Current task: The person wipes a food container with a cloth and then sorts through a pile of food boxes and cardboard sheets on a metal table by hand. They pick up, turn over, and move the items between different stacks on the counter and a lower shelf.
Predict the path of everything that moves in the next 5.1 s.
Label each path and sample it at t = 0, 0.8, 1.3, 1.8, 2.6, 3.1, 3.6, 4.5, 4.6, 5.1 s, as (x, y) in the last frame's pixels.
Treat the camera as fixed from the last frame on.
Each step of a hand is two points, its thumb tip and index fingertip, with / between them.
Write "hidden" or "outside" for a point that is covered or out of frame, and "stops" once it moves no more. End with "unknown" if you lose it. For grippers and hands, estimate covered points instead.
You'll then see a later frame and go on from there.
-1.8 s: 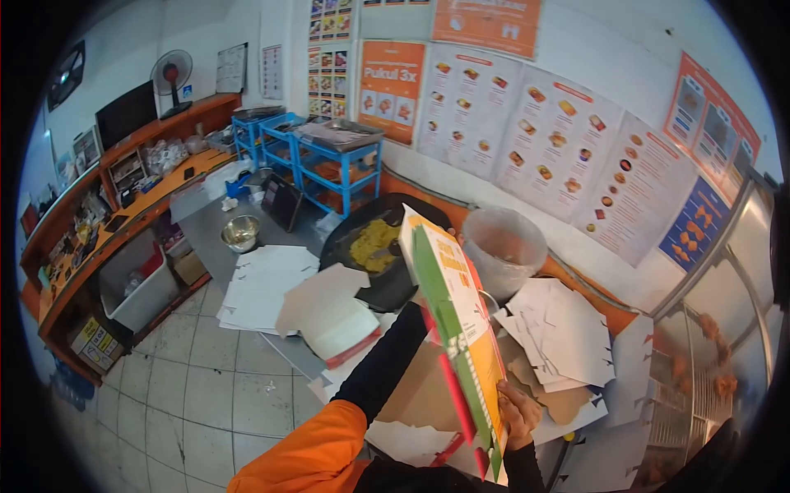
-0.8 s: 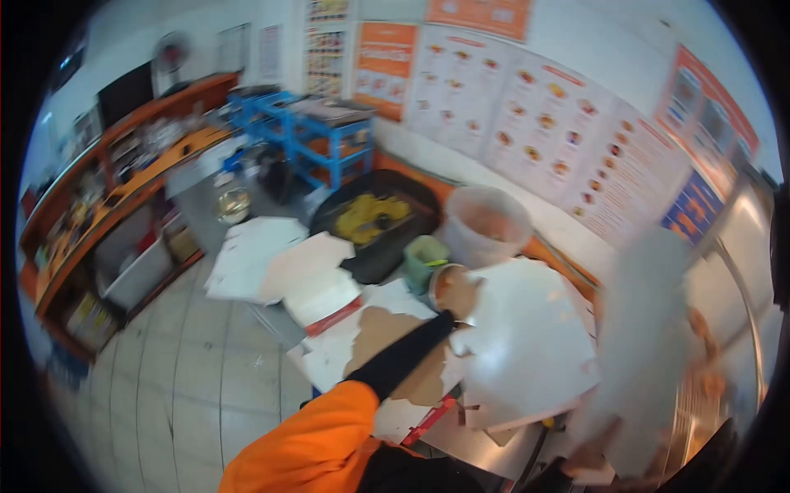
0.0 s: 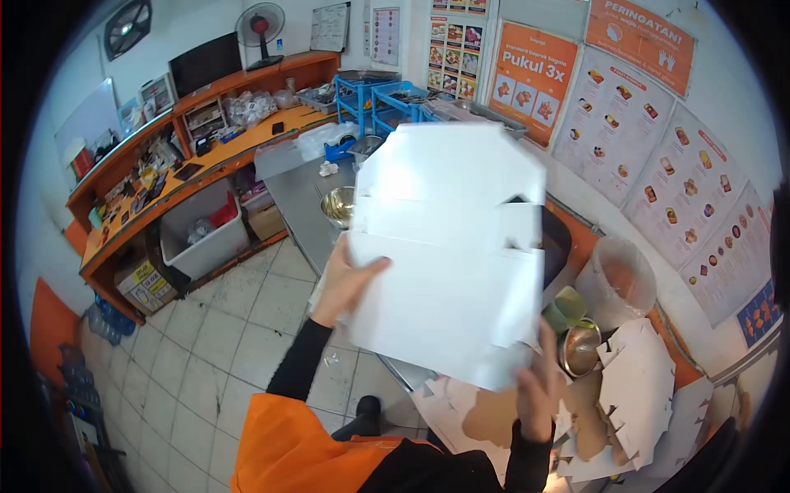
green and yellow flat box: (447, 253) (373, 275) (375, 278) (375, 278) (375, 278) hidden hidden hidden hidden hidden
green and yellow flat box: (592, 463) (592, 463) (641, 462) (657, 403) (679, 377) (378, 240) (371, 268) (577, 423) stops
white-backed flat box: outside outside outside outside outside outside outside (669, 421) (650, 414) (530, 411)
blue and orange flat box: (685, 425) (685, 425) (685, 425) (685, 425) (685, 425) (685, 425) (685, 425) (685, 425) (685, 425) (664, 416)
left hand: (390, 263)/(370, 237) (340, 255)/(316, 235) (594, 410)/(613, 382) (632, 413)/(635, 410) (609, 346)/(600, 307) (334, 248)/(335, 236) (327, 260)/(324, 244) (561, 414)/(568, 383) (561, 434)/(571, 409) (501, 430)/(500, 414)
right hand: (519, 367)/(532, 323) (561, 435)/(575, 425) (652, 463)/(651, 465) (634, 471)/(636, 476) (582, 423)/(599, 413) (406, 358)/(430, 332) (493, 442)/(511, 434) outside (597, 492)/(611, 489) (644, 458)/(653, 448)

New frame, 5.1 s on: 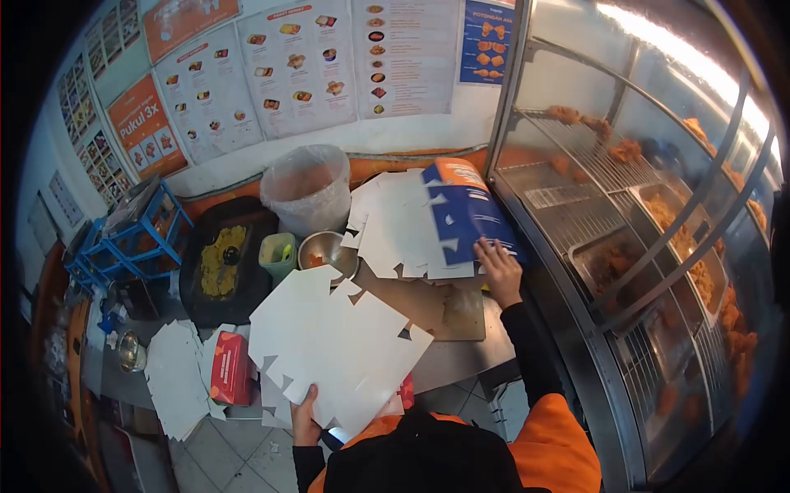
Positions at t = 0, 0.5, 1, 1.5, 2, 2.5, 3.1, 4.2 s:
white-backed flat box: (336, 345) (295, 348) (183, 394) (223, 410) (209, 429) (208, 403) (233, 371) (380, 361)
blue and orange flat box: (469, 212) (507, 181) (420, 219) stops
brown scalloped paper liner: (331, 351) (331, 351) (331, 351) (331, 351) (331, 351) (289, 346) hidden (278, 317)
white-backed flat box: (368, 395) (368, 395) (368, 395) (368, 395) (378, 392) (390, 339) (502, 276) (423, 367)
left hand: (314, 386)/(308, 374) (280, 392)/(276, 383) (209, 430)/(205, 426) (243, 440)/(237, 438) (234, 456)/(230, 454) (225, 437)/(219, 434) (230, 411)/(226, 406) (300, 380)/(316, 374)
right hand: (491, 258)/(485, 244) (550, 229)/(556, 217) (458, 278)/(470, 267) (389, 368)/(406, 352) (382, 375)/(390, 357) (373, 353)/(380, 334) (540, 375)/(513, 371) (429, 374)/(427, 348)

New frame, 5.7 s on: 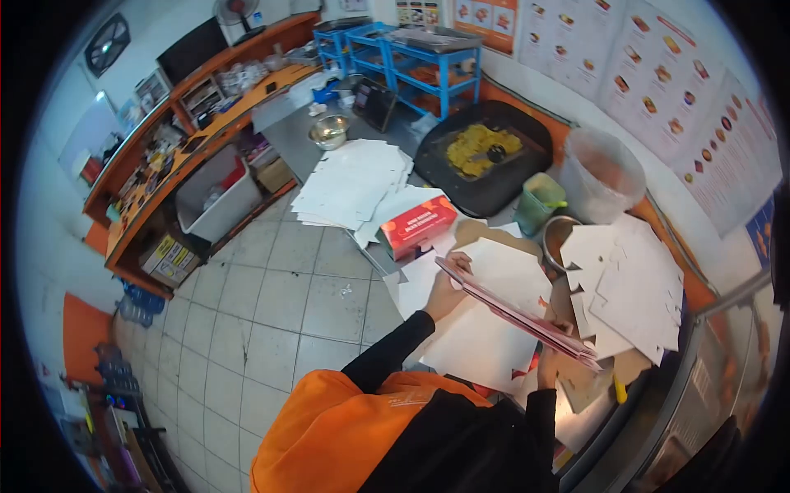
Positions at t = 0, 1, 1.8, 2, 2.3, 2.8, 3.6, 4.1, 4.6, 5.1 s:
white-backed flat box: (516, 313) (252, 128) (295, 130) (298, 125) (291, 126) stops
brown scalloped paper liner: (494, 234) (494, 234) (494, 234) (494, 234) (494, 234) (494, 234) (502, 248) (507, 254) (515, 262) (523, 271)
red and white flat boxes: (481, 314) (481, 314) (481, 314) (481, 314) (481, 314) (488, 331) (505, 291) (529, 268) (484, 286) (362, 189)
left hand: (474, 287)/(466, 262) (243, 164)/(241, 161) (285, 148)/(286, 147) (281, 143)/(271, 141) (269, 120)/(265, 110) (392, 290)/(390, 290) (465, 273)/(475, 268) (487, 243)/(498, 240) (420, 268)/(449, 284) (324, 191)/(321, 178)
right hand: (544, 331)/(553, 321) (502, 263)/(526, 259) (517, 386)/(535, 379) (506, 368)/(502, 372) (510, 359)/(541, 384) (550, 374)/(556, 365) (652, 354)/(656, 341) (601, 320)/(602, 305) (509, 352)/(496, 321) (483, 357)/(481, 335)

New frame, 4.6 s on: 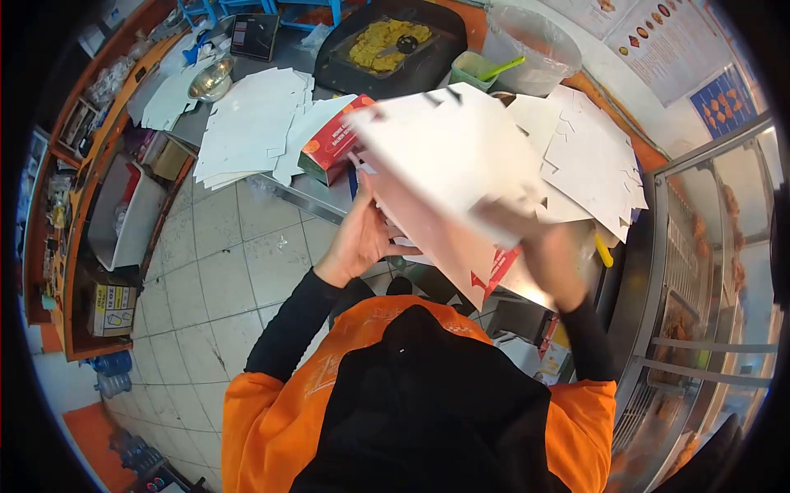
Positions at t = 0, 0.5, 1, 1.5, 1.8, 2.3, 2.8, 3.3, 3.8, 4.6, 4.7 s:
red and white flat boxes: (444, 179) (272, 100) (218, 125) (200, 148) (251, 146) (124, 202) (170, 204) (207, 174) (158, 205) (141, 282) (139, 289)
blue and orange Mang Katsu flat box: (443, 222) (443, 222) (443, 222) (481, 103) (525, 87) (504, 51) (647, 57) (591, 154) stops
red and green flat box: (500, 265) (500, 265) (500, 265) (500, 265) (500, 265) (500, 265) (500, 265) (500, 265) (447, 161) (161, 158) (160, 147)
left hand: (376, 174)/(411, 184) (222, 101)/(214, 91) (186, 162)/(166, 151) (181, 207)/(168, 201) (215, 207)/(207, 197) (147, 275)/(148, 262) (173, 277)/(178, 266) (189, 254)/(200, 241) (173, 272)/(178, 243) (151, 310)/(155, 299) (151, 318)/(155, 307)
right hand: (516, 242)/(492, 210) (470, 257)/(460, 234) (488, 203)/(485, 181) (562, 82)/(559, 71) (623, 38)/(618, 24) (657, 37)/(648, 19) (739, 116)/(743, 104) (551, 218)/(541, 189) (546, 202)/(543, 185) (206, 90)/(204, 87) (189, 88)/(189, 82)

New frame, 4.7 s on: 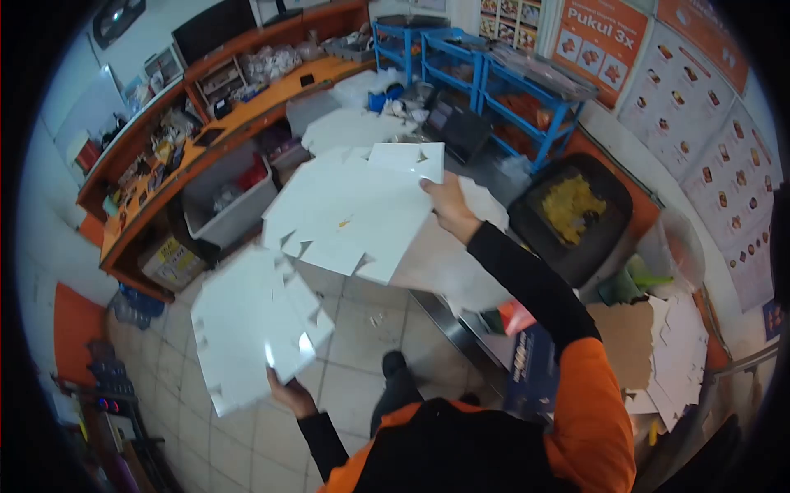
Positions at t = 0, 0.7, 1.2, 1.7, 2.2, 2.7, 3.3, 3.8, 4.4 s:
red and white flat boxes: (257, 327) (242, 299) (310, 187) (464, 234) (567, 286) (422, 252) (386, 260) (555, 297) (598, 364)
red and green flat box: (352, 212) (348, 133) stops
red and white flat box: hidden hidden hidden (645, 389) (752, 351) (755, 323) (696, 342) (702, 328) hidden
left hand: (266, 368)/(271, 356) (246, 337)/(252, 337) (280, 241)/(293, 239) (432, 332)/(420, 309) (522, 349)/(529, 335) (404, 337)/(405, 317) (365, 350)/(366, 329) (504, 365)/(506, 352) (570, 391)/(559, 395)
right hand: (421, 181)/(418, 171) (401, 102)/(410, 108) (479, 261)/(477, 256) (645, 406)/(644, 406) unknown

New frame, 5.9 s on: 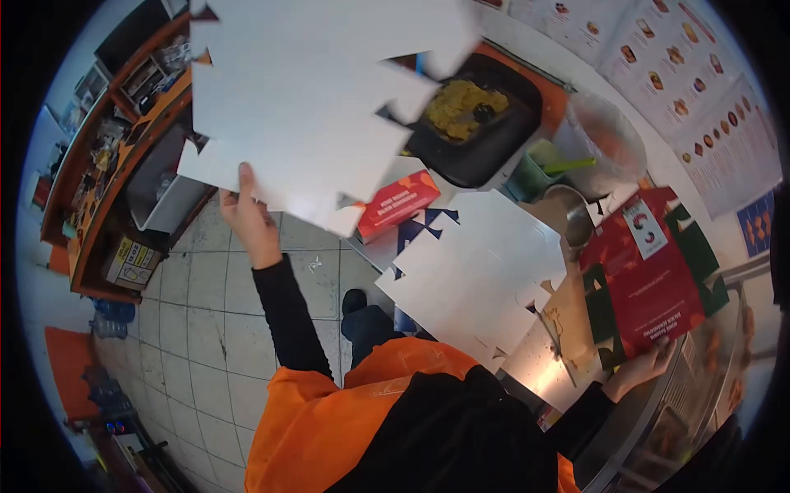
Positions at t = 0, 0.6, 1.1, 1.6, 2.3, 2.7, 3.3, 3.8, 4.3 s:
yellow printed flat box: (321, 105) (319, 157) stops
red and green flat box: (648, 274) (481, 44) (250, 117) (241, 130) (167, 80) (234, 87) (240, 90) (249, 84) (249, 84)
left hand: (247, 168)/(242, 160) (275, 155)/(265, 144) (220, 156)/(248, 147) (193, 168)/(231, 150) (161, 124)/(164, 107) (224, 90)/(232, 89) (255, 102)/(258, 93) (246, 86)/(254, 92) (440, 216)/(446, 219)
right hand: (666, 337)/(672, 333) (485, 180)/(493, 153) (282, 132)/(279, 104) (245, 102)/(210, 120) (339, 147)/(316, 137) (364, 175)/(351, 157) (411, 198)/(390, 175) (598, 306)/(606, 305) (654, 288)/(658, 285)

